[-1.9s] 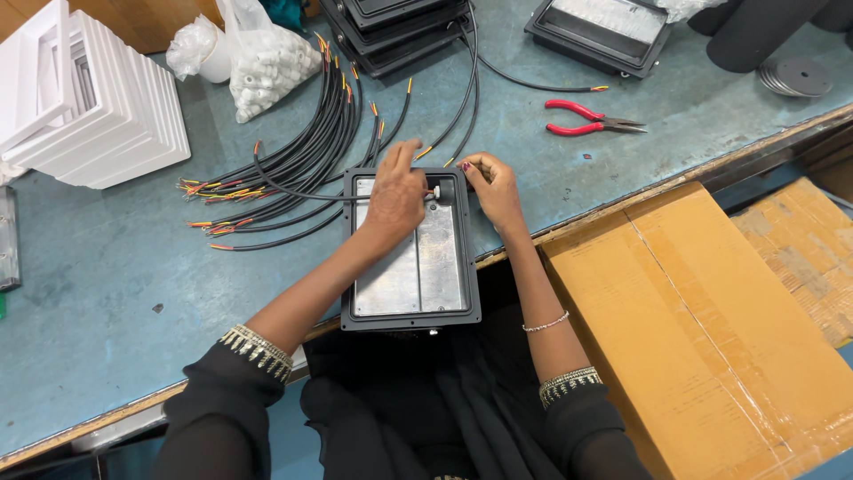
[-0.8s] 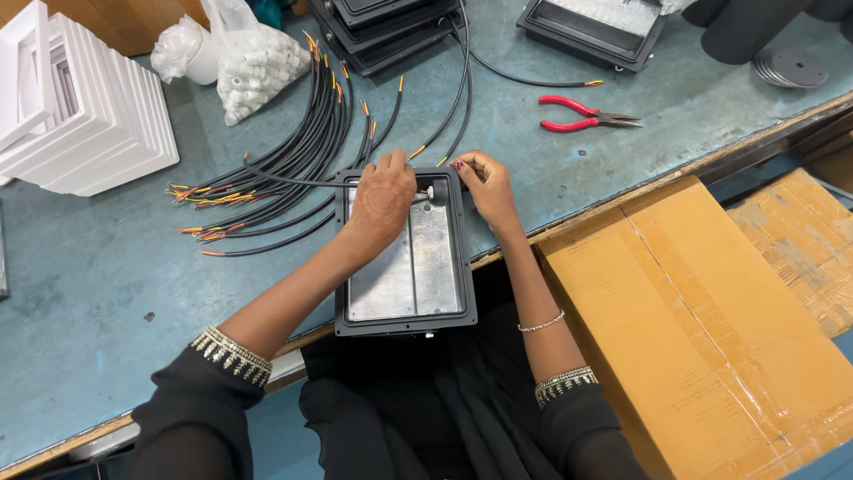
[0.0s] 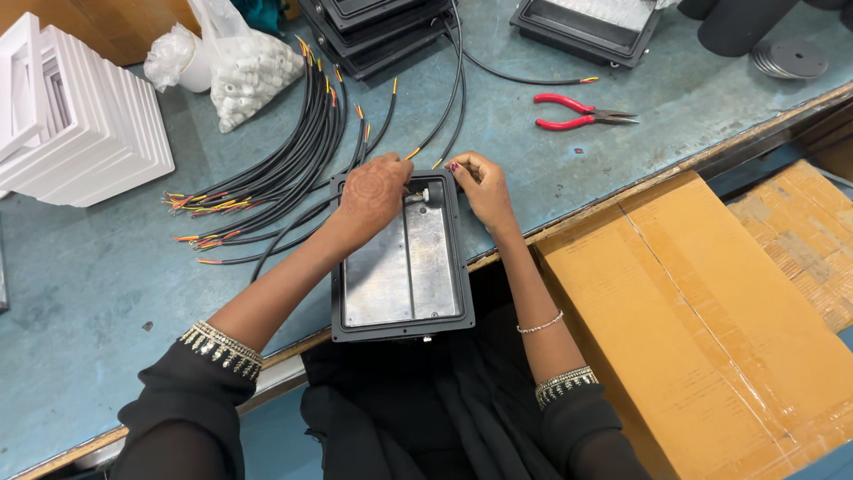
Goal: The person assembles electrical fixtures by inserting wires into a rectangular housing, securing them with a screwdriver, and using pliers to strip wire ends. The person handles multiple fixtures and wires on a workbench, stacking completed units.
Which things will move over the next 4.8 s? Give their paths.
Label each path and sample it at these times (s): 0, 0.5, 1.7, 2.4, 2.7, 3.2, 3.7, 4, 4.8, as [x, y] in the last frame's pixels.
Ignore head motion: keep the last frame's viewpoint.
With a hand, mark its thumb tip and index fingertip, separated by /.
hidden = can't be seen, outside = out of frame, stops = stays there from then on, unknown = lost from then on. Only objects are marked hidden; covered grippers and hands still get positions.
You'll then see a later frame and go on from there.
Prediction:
black cable with red and yellow wire ends: [320, 205] [323, 201] [314, 230] [308, 210] [313, 205] [315, 204] [324, 218] [444, 323] [574, 324]
left hand: [405, 187]/[402, 181] [395, 192]/[402, 190] [406, 198]/[407, 188] [411, 197]/[415, 192] [413, 193]/[415, 194] [403, 196]/[405, 192] [389, 203]/[393, 200] [412, 259]/[425, 245] [438, 331]/[429, 321]
right hand: [455, 166]/[447, 168] [455, 167]/[448, 169] [463, 164]/[456, 162] [471, 171]/[468, 170] [471, 170]/[468, 170] [472, 170]/[468, 170] [486, 178]/[475, 180] [417, 306]/[405, 270] [465, 372]/[450, 310]

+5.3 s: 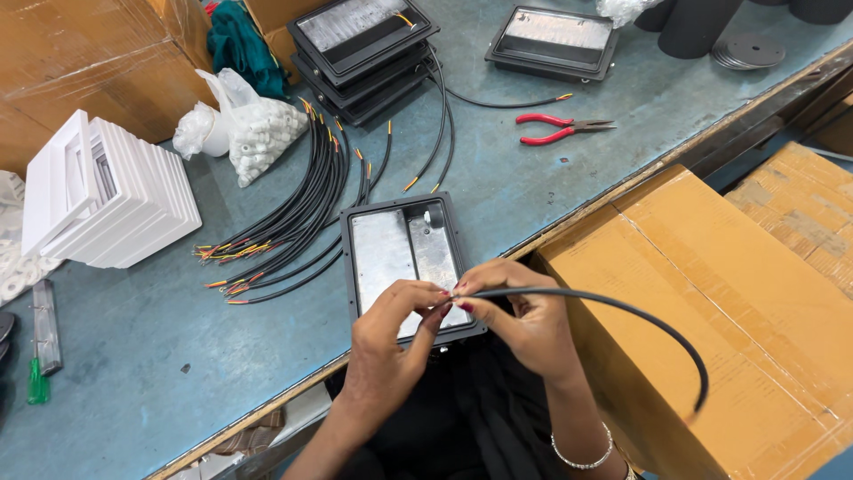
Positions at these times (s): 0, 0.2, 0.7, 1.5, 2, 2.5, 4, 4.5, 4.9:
black cable with red and yellow wire ends: [606, 300] [641, 287] [580, 251] [603, 254] [607, 262] [642, 271] [639, 270] [635, 230] [555, 196]
left hand: [445, 310]/[438, 299] [445, 321]/[459, 297] [441, 308]/[448, 293] [441, 325]/[462, 304] [438, 304]/[436, 301] [454, 312]/[458, 300] [460, 319]/[464, 293] [457, 321]/[471, 305] [454, 304]/[453, 304]
right hand: [468, 306]/[468, 295] [479, 287]/[478, 279] [485, 284]/[482, 281] [483, 285]/[479, 284] [479, 288]/[477, 286] [489, 283]/[490, 280] [499, 272]/[499, 275] [490, 270]/[493, 281] [479, 274]/[487, 292]

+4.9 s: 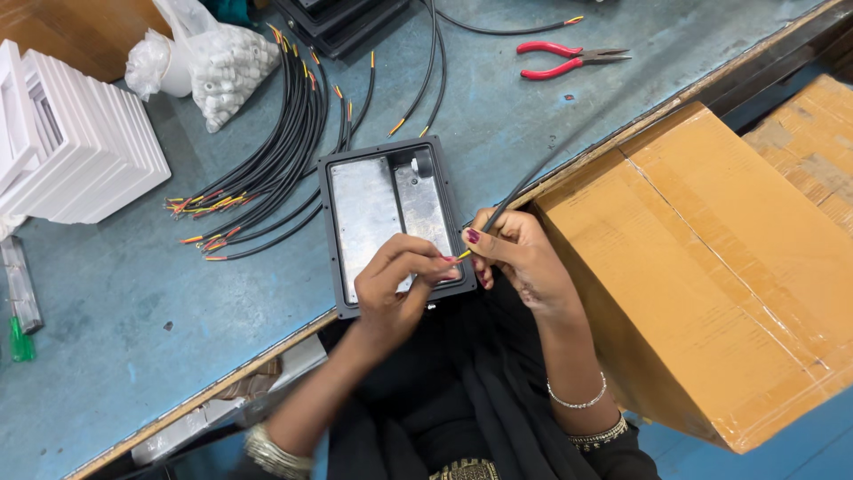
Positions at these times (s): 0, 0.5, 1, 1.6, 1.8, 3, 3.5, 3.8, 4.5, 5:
black cable with red and yellow wire ends: [566, 140] [526, 166] [382, 268] [241, 238] [294, 189] [298, 202] [293, 196] [295, 189] [299, 185] [302, 196]
left hand: [444, 264]/[443, 264] [434, 269]/[448, 279] [384, 365]/[425, 328] [274, 225]/[274, 216] [333, 176]/[335, 170] [369, 156]/[364, 153] [362, 168]/[365, 166] [368, 167]/[368, 159] [372, 161]/[371, 153] [378, 168]/[377, 161]
right hand: [473, 230]/[482, 250] [482, 220]/[483, 243] [438, 341]/[452, 353] [474, 102]/[466, 130] [495, 83]/[484, 113] [472, 101]/[472, 128] stops

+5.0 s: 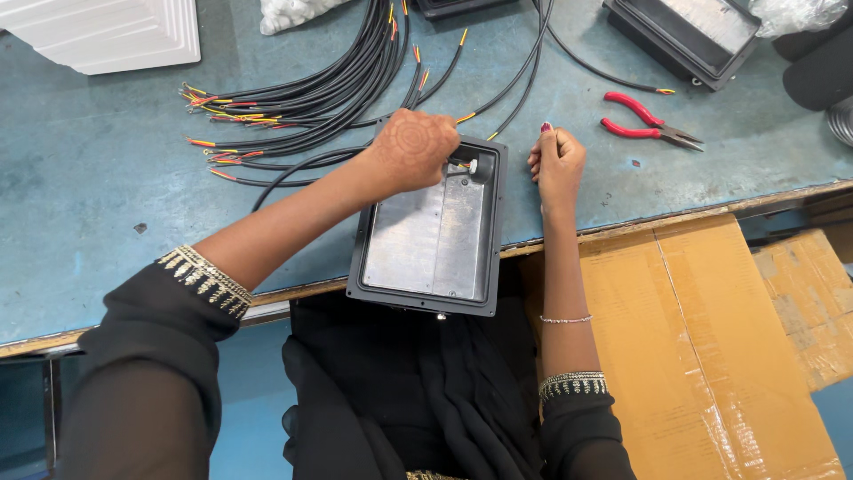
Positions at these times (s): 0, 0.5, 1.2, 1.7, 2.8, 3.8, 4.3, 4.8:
black cable with red and yellow wire ends: [340, 152] [345, 161] [352, 158] [372, 193] [379, 195] [371, 194] [355, 170] [369, 145]
black rectangular housing with silver interior: [431, 221] [433, 220] [442, 219] [444, 219] [443, 221] [439, 222] [441, 236] [438, 234]
left hand: [433, 157]/[435, 148] [455, 163]/[458, 157] [467, 156]/[471, 151] [470, 164]/[472, 164] [486, 173]/[483, 169] [431, 169]/[434, 164] [459, 159]/[462, 157] [451, 157]/[453, 152]
right hand: [547, 126]/[536, 151] [545, 125]/[535, 152] [537, 127]/[532, 153] [515, 136]/[521, 157] [514, 136]/[522, 156] [525, 133]/[522, 155] [517, 142]/[519, 161] [519, 139]/[508, 155]

